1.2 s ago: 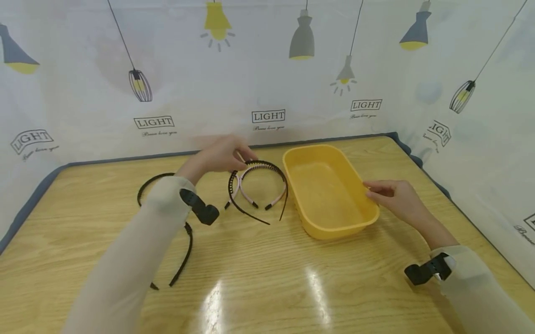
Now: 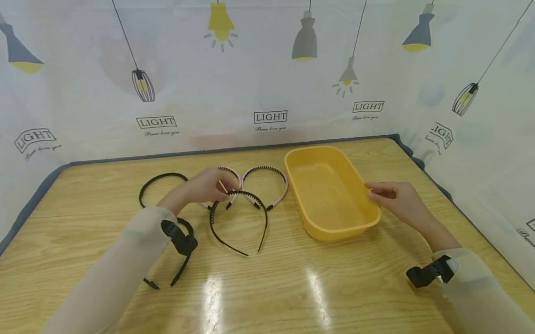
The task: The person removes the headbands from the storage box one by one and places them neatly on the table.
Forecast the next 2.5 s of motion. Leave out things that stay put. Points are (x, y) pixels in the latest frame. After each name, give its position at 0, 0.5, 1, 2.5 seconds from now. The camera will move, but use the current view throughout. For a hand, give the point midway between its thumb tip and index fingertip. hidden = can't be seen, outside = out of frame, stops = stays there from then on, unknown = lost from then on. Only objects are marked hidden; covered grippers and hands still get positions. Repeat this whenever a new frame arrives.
black toothed headband: (238, 221) (236, 232) (234, 240) (232, 244)
left hand: (237, 192) (234, 203) (231, 210) (231, 214)

